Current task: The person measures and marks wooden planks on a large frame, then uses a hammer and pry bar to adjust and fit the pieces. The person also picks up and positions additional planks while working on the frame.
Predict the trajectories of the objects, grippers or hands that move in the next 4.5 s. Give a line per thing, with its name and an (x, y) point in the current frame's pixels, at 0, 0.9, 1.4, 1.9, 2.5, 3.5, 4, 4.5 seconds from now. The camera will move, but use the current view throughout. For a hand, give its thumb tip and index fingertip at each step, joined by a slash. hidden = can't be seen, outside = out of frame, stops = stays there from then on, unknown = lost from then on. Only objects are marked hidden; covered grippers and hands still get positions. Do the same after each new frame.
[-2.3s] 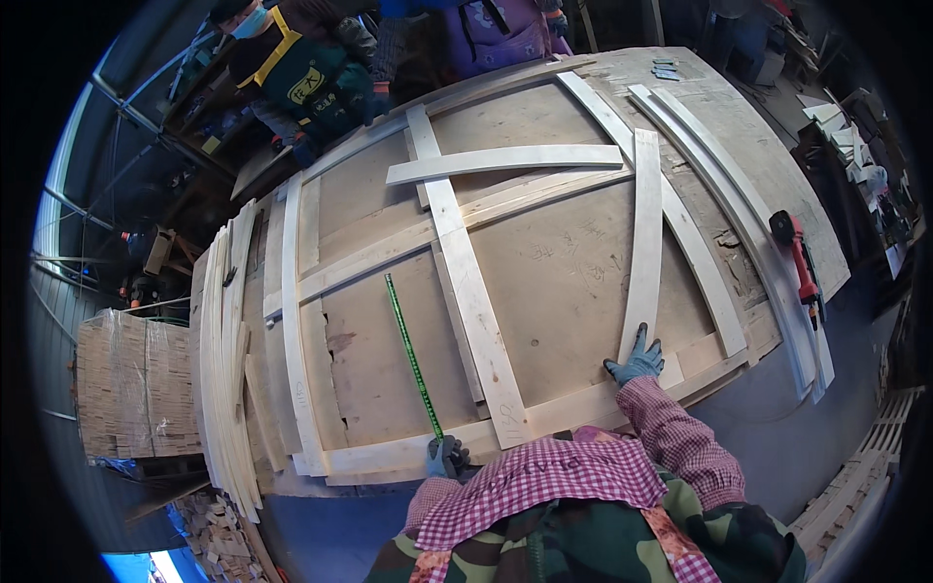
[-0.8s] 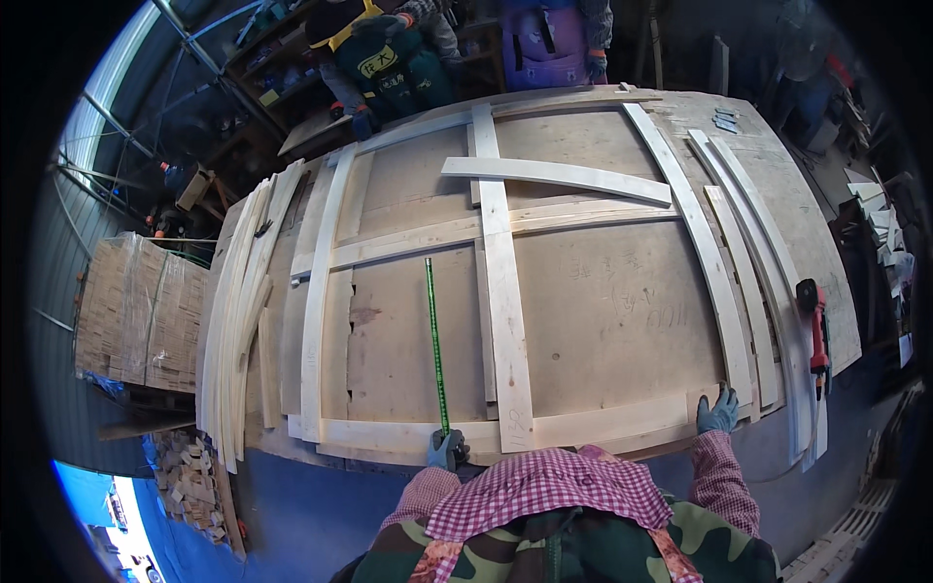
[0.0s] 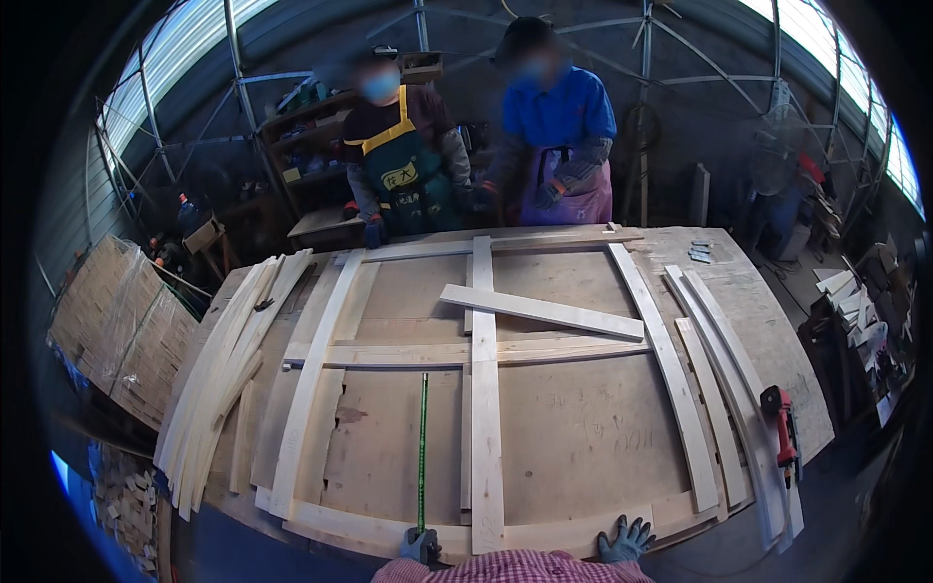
black tape measure with green blade: (427, 547) (428, 548) (425, 549) (444, 545) (466, 547) (449, 548) (434, 552) (434, 551)
left hand: (431, 533)/(426, 532) (432, 533)/(427, 533) (431, 532)/(426, 533) (459, 542)/(453, 534) (476, 558)/(476, 543) (460, 546)/(457, 543) (444, 548)/(439, 544) (444, 547)/(439, 544)

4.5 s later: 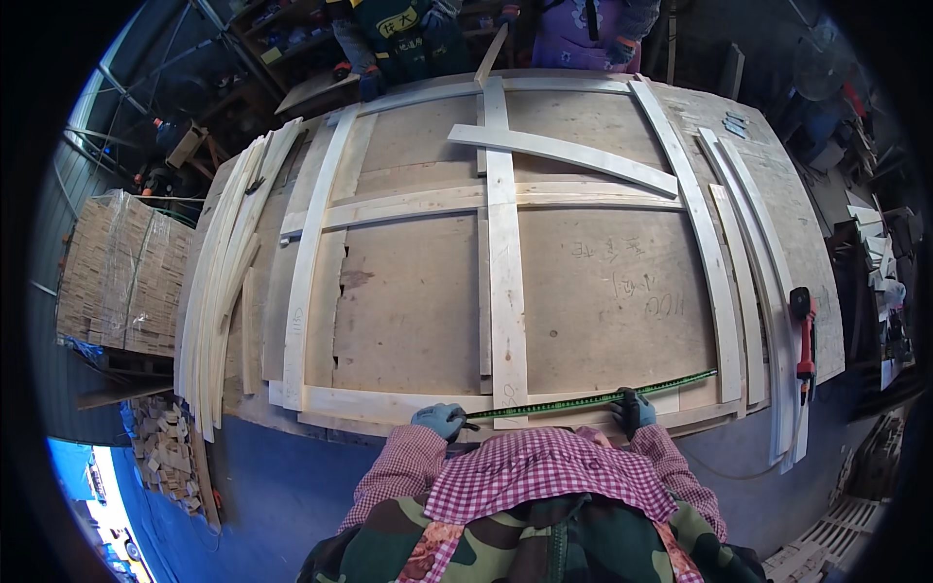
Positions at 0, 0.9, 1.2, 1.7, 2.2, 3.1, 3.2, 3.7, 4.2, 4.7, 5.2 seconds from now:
black tape measure with green blade: (453, 424) (450, 426) (434, 434) (441, 487) (458, 501) (395, 444) (363, 437) (275, 388) (283, 312) (282, 309) (274, 306)
long pale plank marked 1130: (501, 214) (501, 214) (501, 214) (503, 218) (552, 215) (582, 308) stops
red steel pry bar: hidden hidden hidden hidden hidden (295, 159) (295, 159) (295, 159) (295, 159) (299, 156) (231, 238)
left hand: (464, 419)/(458, 415) (460, 418)/(457, 414) (442, 418)/(446, 419) (434, 465)/(440, 463) (442, 476)/(449, 464) (369, 419)/(393, 418) (336, 412)/(360, 411) (281, 378)/(266, 374) (292, 318)/(276, 296) (281, 319)/(276, 299) (281, 311)/(262, 298)
right hand: (632, 393)/(622, 388) (616, 391)/(610, 389) (555, 392)/(558, 378) (509, 387)/(519, 375) (604, 363)/(604, 353) (532, 380)/(540, 354) (509, 371)/(514, 345) (392, 254)/(392, 240) (296, 196)/(302, 183) (303, 178)/(312, 167) (242, 279)/(245, 279)

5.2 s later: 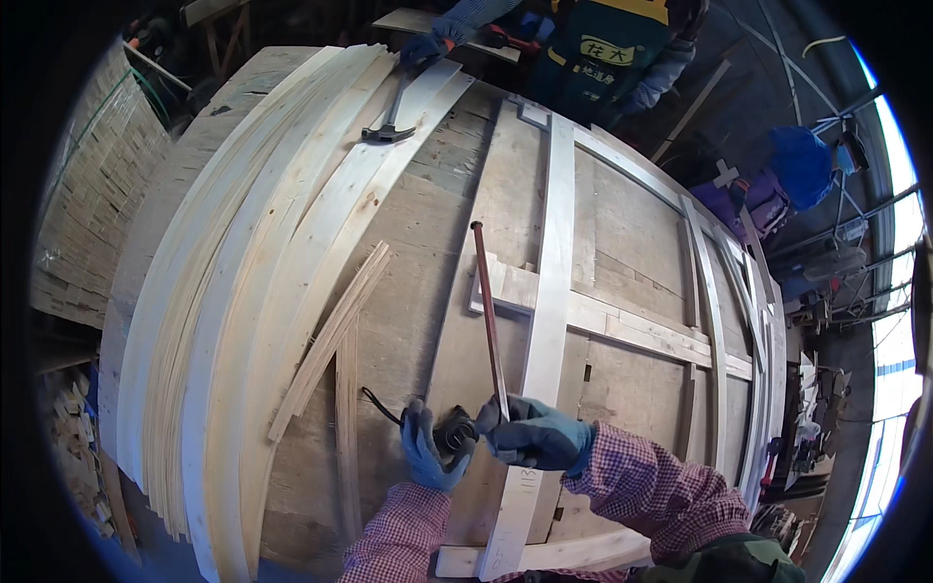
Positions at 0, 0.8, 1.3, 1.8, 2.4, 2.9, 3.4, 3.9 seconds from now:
red steel pry bar: (490, 321) (682, 557) (703, 528) (702, 511) (690, 513) (688, 514) (681, 513) (688, 518)
left hand: (474, 447)/(430, 416) (677, 536)/(669, 541) (651, 522)/(652, 511) (624, 510)/(628, 500) stops
right hand: (497, 429)/(484, 419) (667, 580)/(670, 563) (706, 548)/(705, 542) (711, 516)/(708, 508) (698, 521)/(696, 513) (700, 520)/(696, 515) (692, 518)/(691, 516) (693, 527)/(692, 526)

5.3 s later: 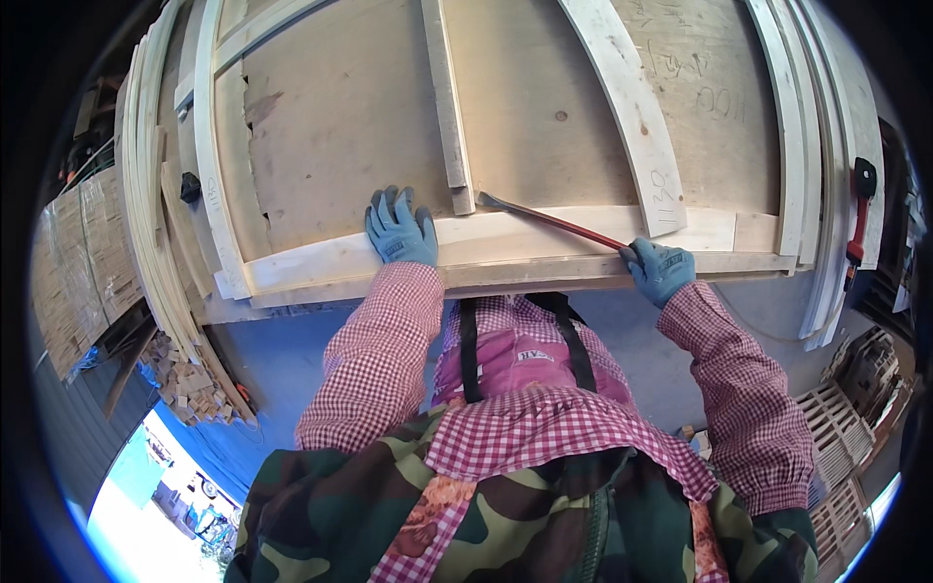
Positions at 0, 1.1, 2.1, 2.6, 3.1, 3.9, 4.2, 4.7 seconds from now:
red steel pry bar: (563, 224) (559, 207) (568, 157) (581, 149) (581, 149) (581, 149) (584, 142) (568, 147)
steel claw hammer: hidden hidden hidden hidden hidden (783, 264) (781, 295) (745, 205)
left hand: (421, 211)/(406, 189) (421, 212)/(406, 189) (435, 214)/(417, 194) (374, 141)/(350, 118) (383, 137)/(365, 111) (417, 118)/(396, 91) (600, 151)/(598, 111) (568, 162)/(573, 137)
right hand: (624, 259)/(637, 255) (621, 239)/(638, 247) (629, 160)/(651, 150) outside outside (755, 244)/(754, 245) (779, 283)/(760, 266) (738, 177)/(715, 193)

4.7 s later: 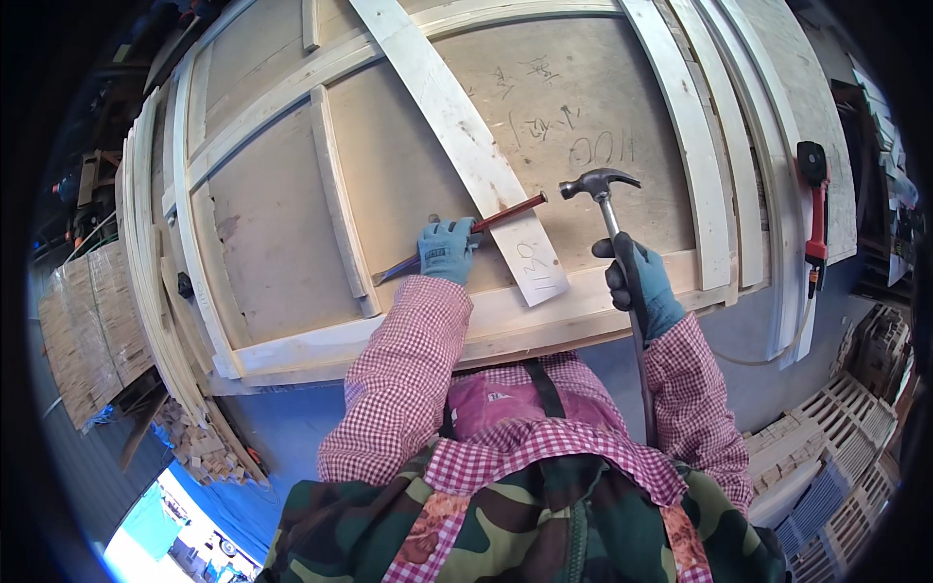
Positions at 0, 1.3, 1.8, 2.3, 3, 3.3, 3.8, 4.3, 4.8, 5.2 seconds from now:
red steel pry bar: (464, 235) (456, 240) (435, 254) (465, 272) (472, 310) (469, 295) (427, 312) (466, 301) (439, 307) (459, 292)
steel claw hammer: (622, 262) (629, 214) stops
left hand: (469, 246)/(470, 222) (395, 314)/(345, 289) (405, 306)/(357, 283) (397, 304)/(373, 304) (393, 302)/(369, 303) (386, 306)/(365, 303) (377, 305)/(349, 294) (396, 303)/(367, 299) (391, 304)/(368, 296) (399, 307)/(368, 300)
right hand: (619, 232)/(600, 254) (519, 215)/(523, 185) (497, 243)/(527, 222) (530, 282)/(553, 273) (531, 335)/(558, 327) (526, 307)/(549, 296) (487, 332)/(516, 312) (519, 328)/(546, 324) (491, 334)/(518, 324) (515, 323)/(536, 322)

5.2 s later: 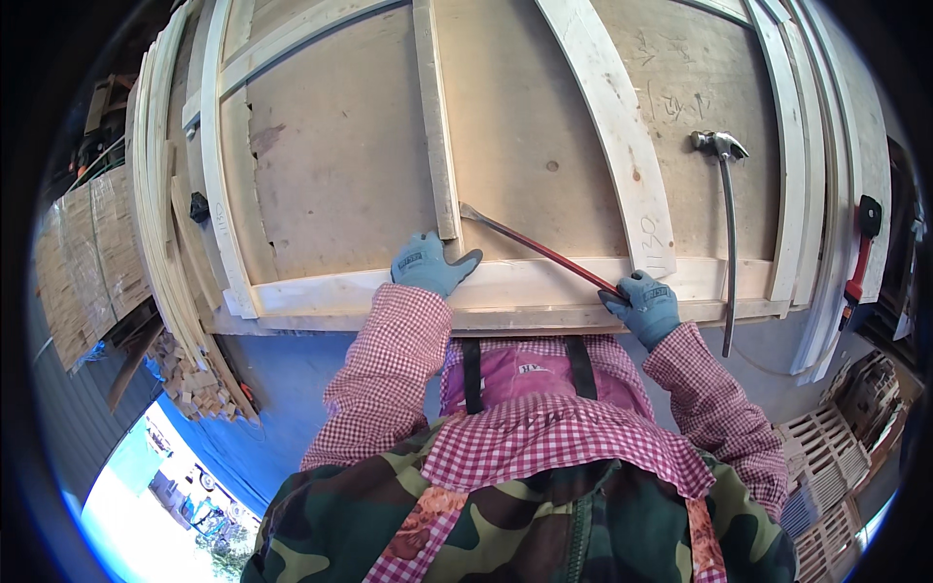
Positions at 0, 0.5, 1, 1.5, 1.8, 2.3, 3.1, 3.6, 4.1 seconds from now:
red steel pry bar: (547, 252) (541, 246) (533, 227) (540, 214) (550, 204) (534, 223) (537, 213) (545, 186) (524, 173)
right hand: (604, 295)/(621, 297) (592, 293)/(620, 286) (584, 281)/(602, 286) (595, 266)/(617, 269) (614, 244)/(635, 250) (587, 270)/(607, 276) (592, 254)/(611, 253) (606, 221)/(631, 223) (571, 220)/(594, 230)

